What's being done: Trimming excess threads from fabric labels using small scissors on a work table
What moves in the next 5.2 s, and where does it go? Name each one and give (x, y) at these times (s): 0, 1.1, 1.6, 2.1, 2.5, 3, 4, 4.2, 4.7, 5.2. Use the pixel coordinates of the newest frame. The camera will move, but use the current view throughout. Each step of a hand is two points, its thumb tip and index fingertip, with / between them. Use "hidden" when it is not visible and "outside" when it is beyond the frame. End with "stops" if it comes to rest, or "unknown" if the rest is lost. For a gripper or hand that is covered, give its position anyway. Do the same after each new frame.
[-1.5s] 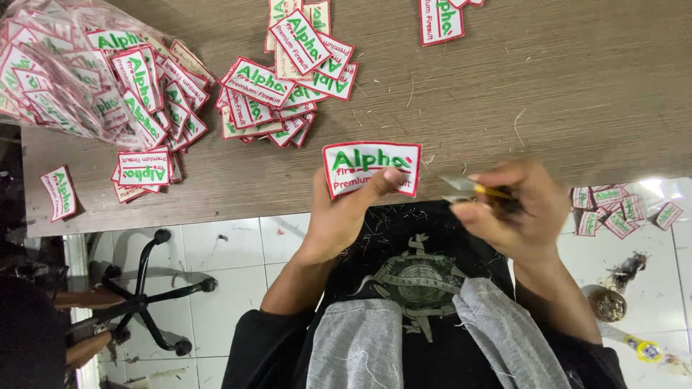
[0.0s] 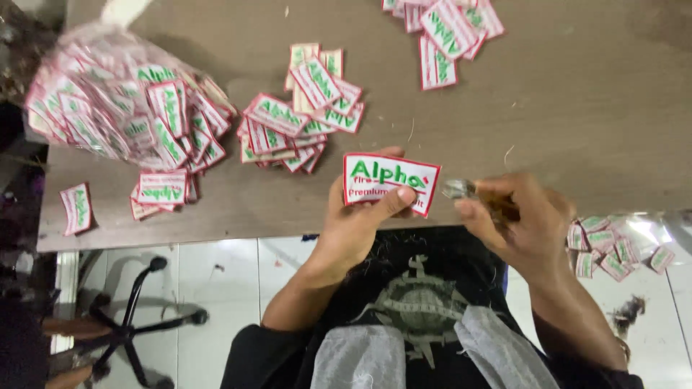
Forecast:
red-bordered white Alpha fabric label: (390, 183) (427, 174) (518, 149) (449, 197) (449, 175) (410, 169) (441, 144) (436, 145) (436, 156) (436, 169)
small yellow-handled thread snips: (478, 194) (598, 101) (605, 135) (502, 162) (501, 143) (462, 175) (501, 166) (483, 166) (445, 178) (482, 179)
left hand: (408, 188)/(402, 154) (423, 165)/(423, 168) (470, 227)/(475, 234) (428, 203)/(447, 177) (441, 200)/(441, 198) (358, 134)/(359, 135) (358, 149)/(370, 153) (414, 176)/(413, 169) (408, 177)/(413, 165) (419, 183)/(419, 164)
right hand: (460, 205)/(482, 188) (544, 91)/(527, 123) (559, 130)/(579, 133) (474, 156)/(476, 176) (478, 135)/(467, 153) (433, 166)/(438, 182) (466, 148)/(476, 175) (447, 148)/(450, 167) (430, 179)/(449, 177) (444, 165)/(446, 177)

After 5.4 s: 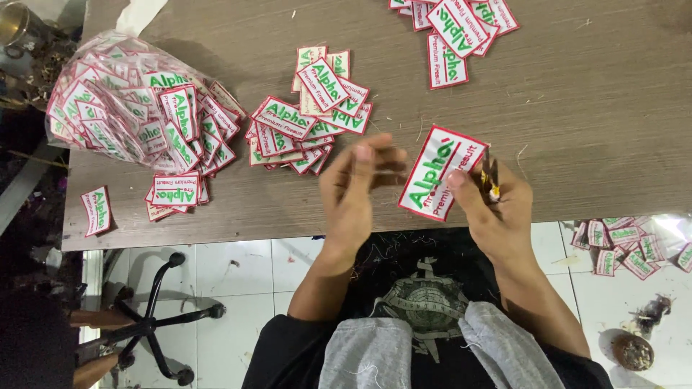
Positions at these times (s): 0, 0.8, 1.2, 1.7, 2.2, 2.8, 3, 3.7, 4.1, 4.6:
red-bordered white Alpha fabric label: (443, 174) (397, 146) (387, 144) (393, 154) (386, 173) (395, 174) (395, 170) (396, 170) (400, 171) (404, 168)
small yellow-handled thread snips: (490, 182) (450, 216) (461, 234) (456, 190) (468, 188) (463, 187) (461, 187) (469, 195) (461, 196) (612, 382)
left hand: (375, 155)/(398, 145) (417, 177)/(412, 166) (399, 171)/(399, 164) (412, 179)/(405, 163) (413, 185)/(398, 174) (421, 189)/(410, 189) (420, 190)/(411, 188) (417, 190)/(405, 189) (421, 193)/(409, 191) (423, 191)/(416, 182)
right hand: (453, 174)/(452, 184) (432, 178)/(430, 175) (439, 233)/(432, 208) (438, 186)/(457, 178) (447, 191)/(475, 181) (445, 188)/(471, 182) (447, 190)/(467, 184) (449, 199)/(473, 195) (449, 200)/(472, 201) (627, 376)/outside

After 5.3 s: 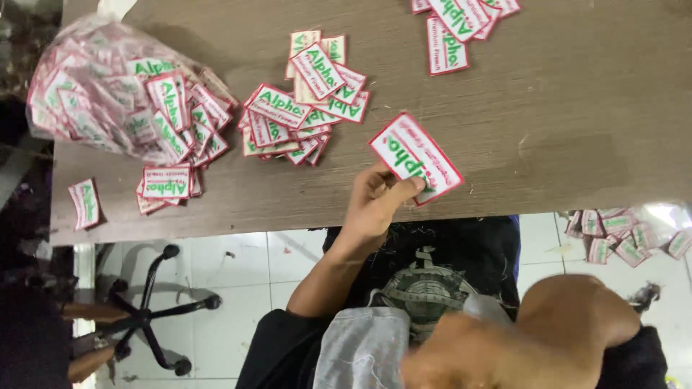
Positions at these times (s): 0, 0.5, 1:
red-bordered white Alpha fabric label: (416, 158) (422, 164) (400, 164)
small yellow-handled thread snips: (514, 231) (475, 180) (461, 177)
left hand: (421, 183)/(418, 176) (414, 169)/(409, 152) (413, 165)/(414, 183)
right hand: (485, 279)/(477, 265) (434, 171)/(434, 183) (467, 181)/(463, 171)

